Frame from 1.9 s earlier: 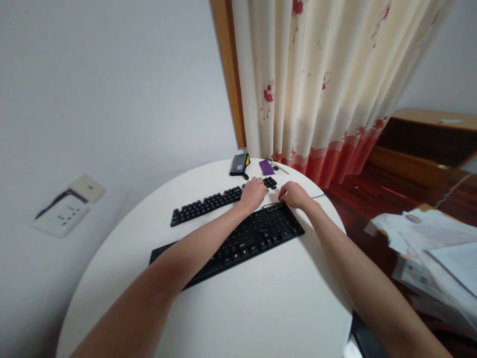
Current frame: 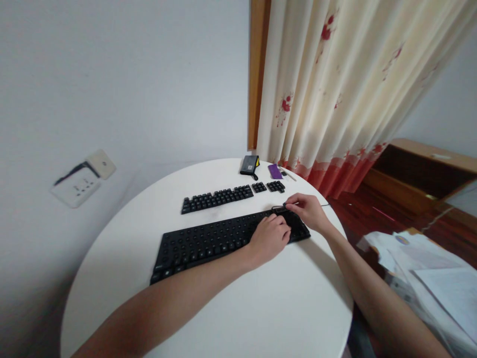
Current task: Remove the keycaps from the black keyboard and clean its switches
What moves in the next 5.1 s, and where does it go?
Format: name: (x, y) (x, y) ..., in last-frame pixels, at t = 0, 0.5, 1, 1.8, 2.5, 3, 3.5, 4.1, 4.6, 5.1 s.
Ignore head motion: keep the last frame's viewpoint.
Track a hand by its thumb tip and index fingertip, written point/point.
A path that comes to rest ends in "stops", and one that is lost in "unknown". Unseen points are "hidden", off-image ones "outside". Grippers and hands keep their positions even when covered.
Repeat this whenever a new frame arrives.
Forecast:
black keycap: (285, 205) (294, 225) (293, 228) (295, 228) (296, 227) hidden hidden hidden hidden hidden
black keycap: (282, 191) (282, 191) (282, 191) (282, 191) (282, 191) (282, 191) (284, 190) (289, 195) (300, 222) (297, 225)
right hand: (287, 205)/(288, 206) (297, 228)/(296, 228) (297, 229)/(294, 231) (297, 230)/(295, 233) (299, 227)/(298, 233) (303, 218)/(299, 223) (288, 191)/(283, 189) (289, 194)/(288, 194) (302, 223)/(302, 224) (300, 227)/(300, 228)

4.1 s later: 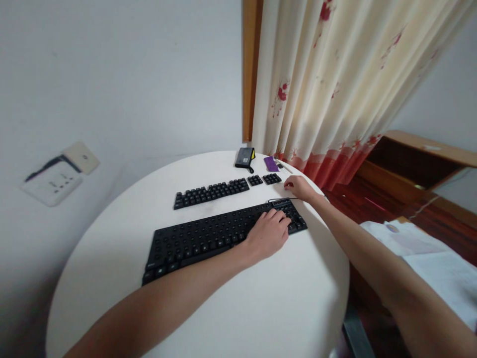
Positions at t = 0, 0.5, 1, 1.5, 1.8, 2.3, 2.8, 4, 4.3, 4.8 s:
black keycap: (285, 188) (296, 215) (294, 218) (294, 218) (295, 219) hidden hidden hidden hidden hidden
left hand: (288, 229)/(291, 224) (289, 228)/(293, 224) (288, 229)/(293, 223) (288, 229)/(292, 224) (288, 229)/(292, 224) (288, 228)/(291, 225) (231, 205)/(232, 208) (170, 196)/(173, 199) (173, 209)/(177, 209) (176, 214)/(179, 213)
right hand: (285, 187)/(284, 187) (298, 216)/(298, 216) (297, 219)/(296, 221) (300, 221)/(296, 223) (299, 221)/(296, 224) (302, 223)/(294, 221) (302, 226)/(296, 218) (282, 195)/(280, 193) (202, 204)/(197, 203) (187, 212)/(188, 214)

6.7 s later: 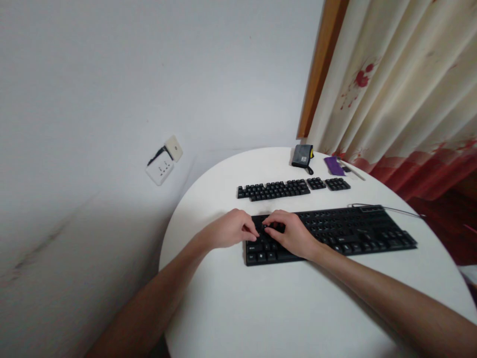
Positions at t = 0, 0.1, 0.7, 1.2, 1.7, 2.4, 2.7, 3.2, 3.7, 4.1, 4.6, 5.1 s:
black keycap: (265, 226) (264, 226) (264, 228) (262, 235) (263, 238) (262, 236) (262, 237) stops
left hand: (255, 241)/(260, 240) (256, 240)/(259, 239) (255, 240)/(257, 219) (257, 239)/(264, 217) (256, 240)/(263, 216) (257, 239)/(265, 217) (257, 237)/(265, 217) (264, 241)/(265, 224) (261, 236)/(264, 223) (260, 222)/(261, 212) (249, 207)/(253, 198) (252, 207)/(254, 207)
right hand: (267, 230)/(263, 227) (267, 230)/(262, 227) (267, 232)/(262, 229) (266, 239)/(262, 237) (267, 241)/(263, 240) (264, 242)/(267, 250) (265, 243)/(269, 252) (262, 240)/(271, 249) (263, 241)/(269, 249) (263, 241)/(271, 250) (266, 206)/(261, 195) (262, 207)/(260, 209)

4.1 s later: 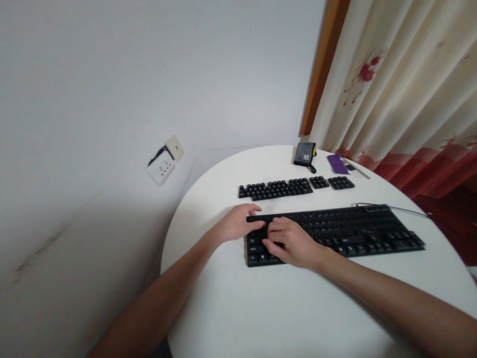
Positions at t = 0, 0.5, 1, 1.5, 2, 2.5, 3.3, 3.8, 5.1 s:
black keycap: (254, 198) (254, 198) (254, 204) (252, 206) (270, 222) (272, 235) stops
black keycap: (259, 198) (259, 198) (260, 205) (262, 206) (282, 223) (279, 229) (278, 229) (279, 229) (278, 235)
left hand: (262, 222)/(262, 212) (251, 207)/(254, 198) (253, 207)/(256, 207) (252, 206)/(256, 209) (270, 225)/(271, 224) (273, 238)/(274, 240) (275, 236)/(273, 236) (275, 237)/(274, 236) (272, 233)/(274, 235)
right hand: (264, 242)/(272, 251) (267, 206)/(262, 195) (263, 207)/(262, 208) (263, 206)/(263, 207) (283, 226)/(282, 228) (280, 232)/(278, 232) (280, 232)/(279, 232) (283, 232)/(280, 232) (281, 236)/(278, 239)

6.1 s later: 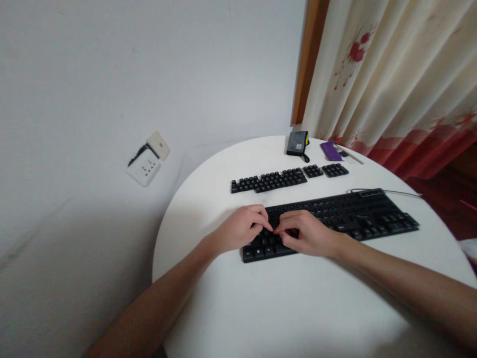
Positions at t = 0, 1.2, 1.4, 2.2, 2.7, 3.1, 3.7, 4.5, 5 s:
black keycap: (258, 192) (258, 192) (258, 193) (261, 196) (262, 198) (261, 198) (279, 208) (285, 226) (284, 228)
black keycap: (263, 191) (263, 191) (264, 192) (266, 195) (267, 198) (266, 198) (287, 206) (291, 213) (289, 220)
left hand: (260, 225)/(275, 234) (262, 218)/(274, 223) (255, 202)/(266, 196) (269, 204)/(269, 191) (260, 200)/(266, 194) (265, 202)/(266, 196) (285, 212)/(289, 209) (284, 228)/(290, 228) (283, 230)/(289, 232)
right hand: (285, 235)/(279, 242) (283, 234)/(277, 239) (281, 234)/(275, 238) (276, 235)/(275, 238) (276, 235)/(275, 237) (276, 234)/(276, 237) (288, 211)/(287, 208) (292, 218)/(287, 214) (291, 223)/(287, 222)

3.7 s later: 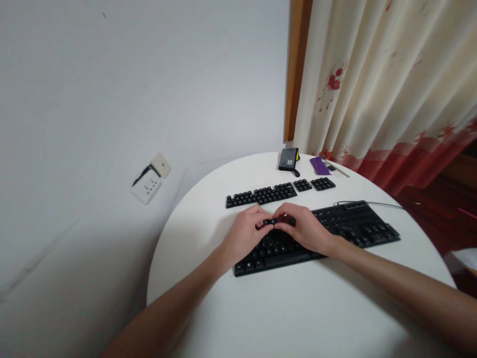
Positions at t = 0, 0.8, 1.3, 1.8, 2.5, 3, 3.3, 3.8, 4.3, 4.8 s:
black keycap: (268, 223) (274, 240) (274, 242) (273, 245) (274, 243) (275, 244) (276, 244) (275, 245) hidden hidden
black keycap: (274, 221) (280, 227) (278, 234) (279, 237) (278, 242) (280, 243) (280, 242) (280, 243) hidden hidden
left hand: (274, 226)/(277, 223) (273, 242)/(279, 241) (273, 243)/(279, 245) (272, 248)/(274, 249) (273, 242)/(277, 246) (275, 245)/(280, 248) (275, 245)/(278, 250) (276, 248)/(277, 252) (274, 242)/(280, 244) (259, 208)/(264, 202)
right hand: (276, 226)/(275, 222) (281, 231)/(277, 228) (280, 237)/(277, 236) (281, 237)/(281, 238) (279, 244)/(280, 248) (282, 244)/(281, 249) (281, 243)/(281, 249) (282, 245)/(285, 250) (285, 236)/(285, 241) (291, 229)/(292, 236)

